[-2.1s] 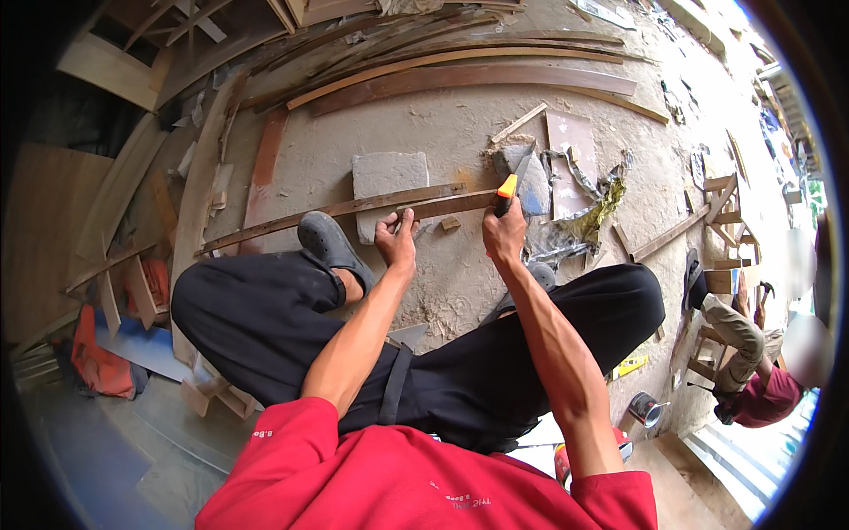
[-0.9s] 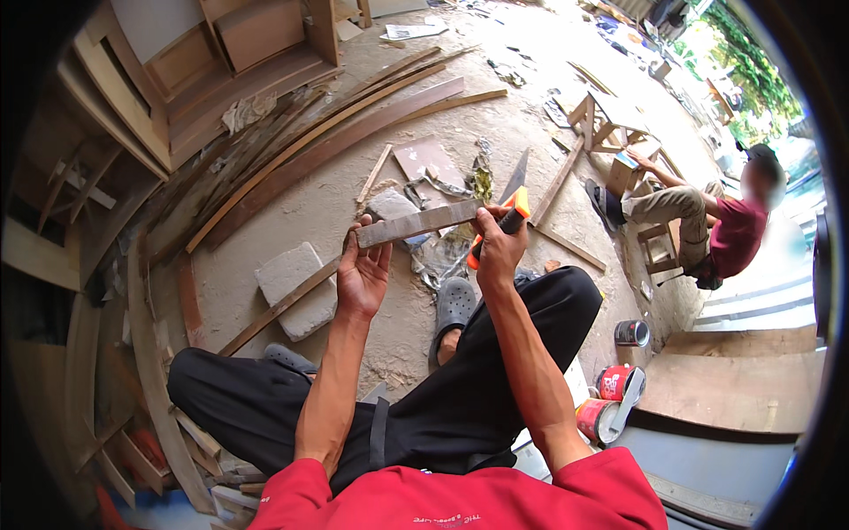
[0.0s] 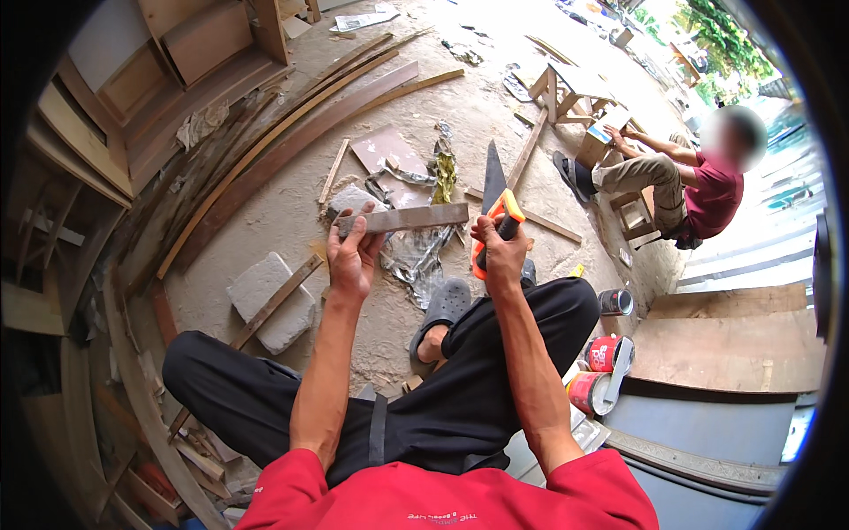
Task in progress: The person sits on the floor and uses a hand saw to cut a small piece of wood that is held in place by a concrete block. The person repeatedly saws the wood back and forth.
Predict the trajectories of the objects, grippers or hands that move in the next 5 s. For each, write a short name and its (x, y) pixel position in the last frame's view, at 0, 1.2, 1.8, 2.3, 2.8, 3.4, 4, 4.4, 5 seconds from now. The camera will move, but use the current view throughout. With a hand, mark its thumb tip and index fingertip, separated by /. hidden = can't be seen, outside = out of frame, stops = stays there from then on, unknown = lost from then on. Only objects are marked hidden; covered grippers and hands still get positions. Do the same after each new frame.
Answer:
hand saw with orange handle: (497, 195) (466, 207) (392, 225) (401, 212) (350, 223) (355, 210) (370, 217) (375, 224) (400, 198)
short wood piece: (403, 219) (413, 234) (398, 243) (364, 223) (329, 217) (353, 301) (348, 342) stops
left hand: (360, 220)/(353, 210) (386, 229)/(388, 232) (346, 227)/(362, 232) (296, 212)/(312, 207) (266, 216)/(281, 211) (331, 296)/(330, 291) (318, 314)/(309, 306) (300, 275)/(288, 261) (318, 245)/(319, 245)
right hand: (483, 218)/(490, 220) (451, 251)/(462, 249) (406, 259)/(418, 257) (395, 254)/(407, 251) (362, 255)/(367, 250) (363, 210)/(370, 215) (373, 212)/(379, 216) (377, 223)/(384, 228) (391, 213)/(398, 220)

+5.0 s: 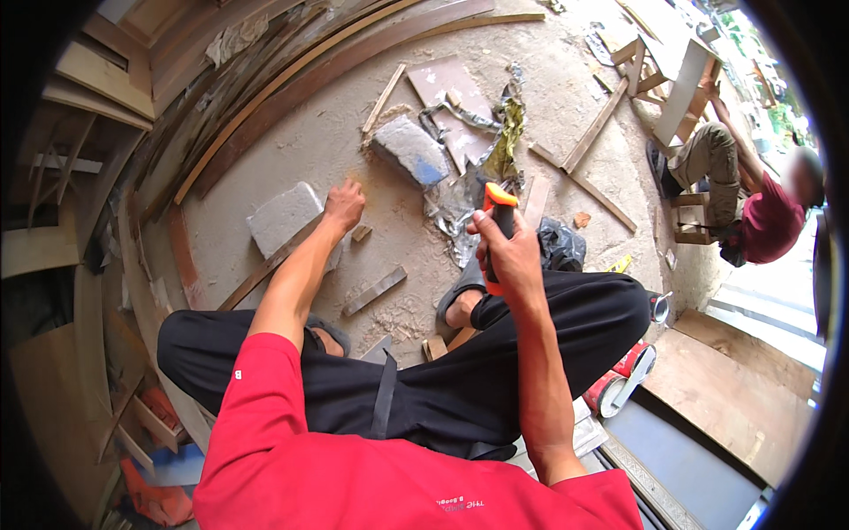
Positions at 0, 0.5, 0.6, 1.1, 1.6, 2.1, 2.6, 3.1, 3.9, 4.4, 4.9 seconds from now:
hand saw with orange handle: (492, 193) (466, 239) (467, 262) (413, 354) (423, 255) (432, 233) (435, 287) (411, 276) (391, 291) (390, 389) (466, 391)
long wood strip: (272, 264) (279, 269) (280, 275) (262, 303) (277, 280) (271, 279) (267, 292) (277, 265) (273, 263) (263, 308) (293, 280)
left hand: (355, 205)/(356, 203) (361, 224)/(359, 221) (361, 234)/(360, 231) (342, 259)/(331, 242) (352, 224)/(346, 227) (366, 221)/(353, 206) (300, 284)/(287, 262) (314, 248)/(303, 226) (286, 291)/(259, 262) (294, 347)/(289, 346) (300, 333)/(284, 315)
right hand: (476, 215)/(481, 223) (462, 286)/(473, 286) (465, 313)/(477, 308) (422, 405)/(438, 391) (444, 314)/(459, 304) (445, 285)/(460, 276) (442, 339)/(460, 325) (433, 319)/(445, 313) (417, 316)/(436, 312) (434, 416)/(451, 391) (509, 426)/(512, 403)

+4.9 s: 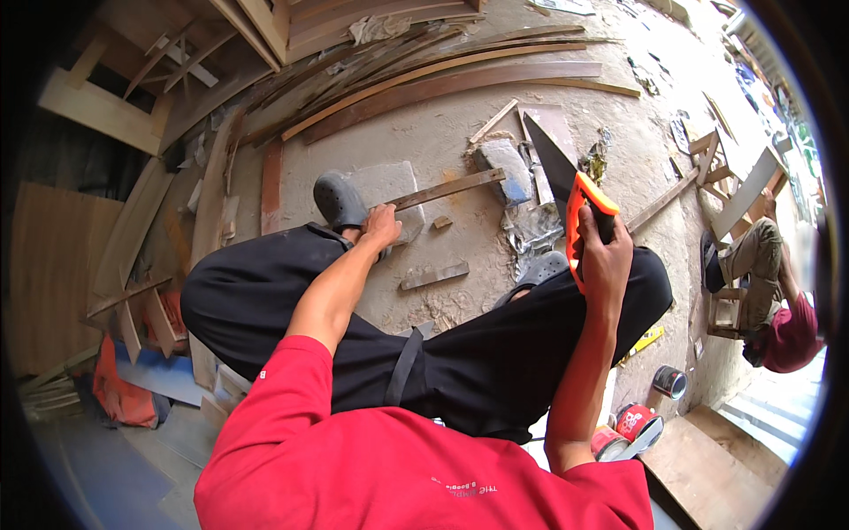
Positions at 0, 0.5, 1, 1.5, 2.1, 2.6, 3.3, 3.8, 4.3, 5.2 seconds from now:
hand saw with orange handle: (562, 175) (556, 166) (568, 142) (596, 147) (530, 179) (497, 157) (486, 155) stops
long wood strip: (395, 205) (395, 181) (410, 166) (435, 161) (412, 166) (414, 154) (421, 150) stops
left hand: (399, 225)/(391, 208) (410, 187)/(412, 172) (426, 169)/(431, 160) (455, 168)/(451, 152) (433, 169)/(430, 164) (424, 152)/(424, 147) (429, 149)/(429, 147) stops
right hand: (585, 207)/(585, 210) (577, 199)/(579, 204) (586, 172)/(590, 177) (620, 174)/(625, 182) (570, 150)/(577, 169) (529, 134)/(534, 147) (516, 129)/(520, 139) stops

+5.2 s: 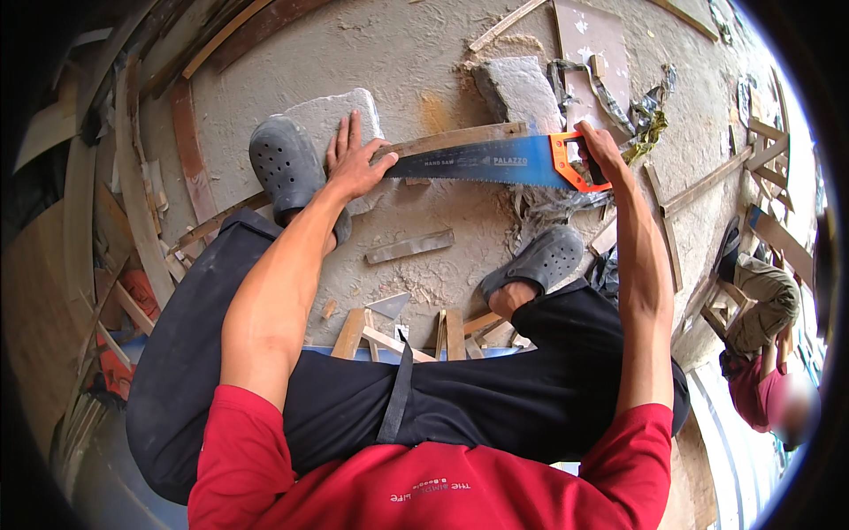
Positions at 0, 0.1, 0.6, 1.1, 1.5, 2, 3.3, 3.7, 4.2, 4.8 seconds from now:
hand saw with orange handle: (511, 160) (511, 160) (510, 160) (508, 167) (507, 162) (502, 167) (512, 170) (514, 170) (516, 171) (528, 190)
long wood strip: (378, 154) (378, 154) (379, 155) (379, 158) (379, 161) (379, 164) (389, 162) (391, 161) (393, 160) (398, 178)
right hand: (578, 122)/(581, 147) (577, 122)/(582, 147) (577, 123)/(581, 146) (576, 131)/(578, 153) (573, 123)/(578, 146) (567, 130)/(569, 151) (576, 133)/(578, 153) (576, 133)/(580, 154) (577, 133)/(580, 155) (603, 157)/(603, 181)

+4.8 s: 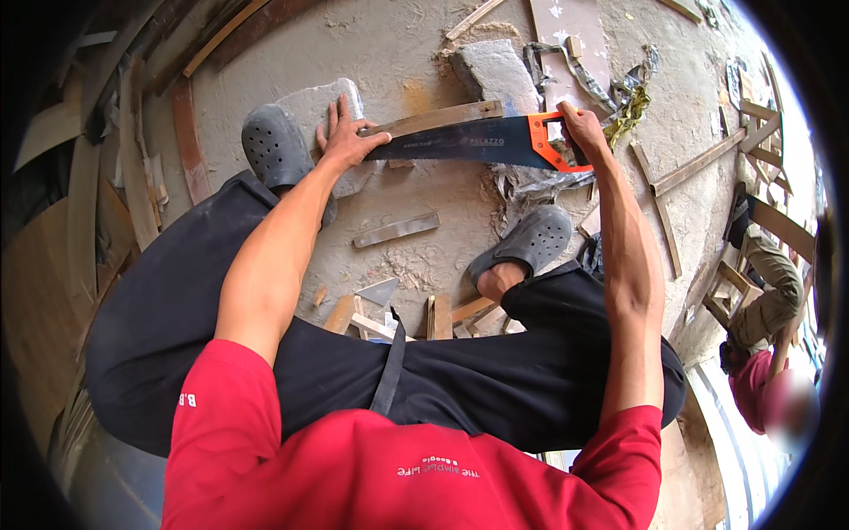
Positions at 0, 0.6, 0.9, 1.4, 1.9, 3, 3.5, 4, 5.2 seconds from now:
hand saw with orange handle: (488, 142) (566, 274) (394, 271) (316, 248) (333, 242) (364, 299) (369, 376) (436, 312) (409, 175)
long wood strip: (361, 134) (333, 185) (305, 200) (301, 191) hidden (316, 200) (292, 217) (300, 206) (327, 151)
left hand: (390, 141)/(376, 130) (363, 195)/(350, 176) (336, 203)/(323, 179) (325, 193)/(316, 173) unknown
right hand: (560, 103)/(565, 128) (669, 271)/(660, 289) (444, 346)/(455, 341) (332, 305)/(343, 308) (347, 303)/(359, 307) (375, 353)/(380, 348) (385, 426)/(391, 427) (427, 381)/(430, 382) (413, 244)/(426, 249)

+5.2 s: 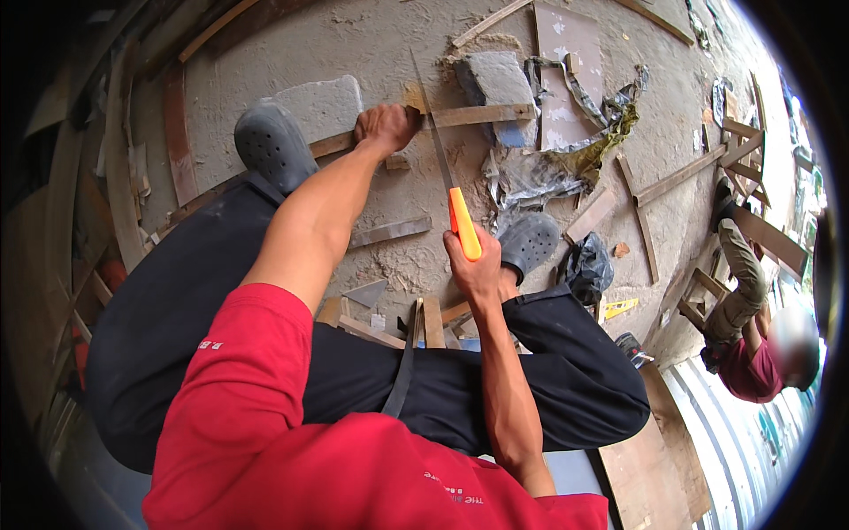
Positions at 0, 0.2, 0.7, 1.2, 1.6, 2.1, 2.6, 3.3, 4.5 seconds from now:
hand saw with orange handle: (446, 167) (443, 164) (455, 168) (479, 179) (483, 178) (483, 203) (479, 211) (478, 201) (464, 220)
long wood strip: (348, 139) (348, 137) (353, 138) (372, 138) (372, 132) (370, 147) (371, 144) (370, 139) (354, 151)
left hand: (414, 112)/(396, 123) (411, 113)/(396, 121) (428, 116)/(403, 124) (449, 120)/(422, 125) (451, 113)/(421, 120) (449, 124)/(417, 131) (449, 123)/(420, 128) (449, 121)/(419, 126) (437, 126)/(404, 136)
right hand: (447, 233)/(458, 240) (446, 229)/(455, 236) (456, 234)/(465, 242) (481, 245)/(486, 248) (486, 250)/(491, 253) (483, 263)/(488, 267) (482, 276)/(486, 280) (480, 273)/(484, 274) (469, 292)/(474, 293)

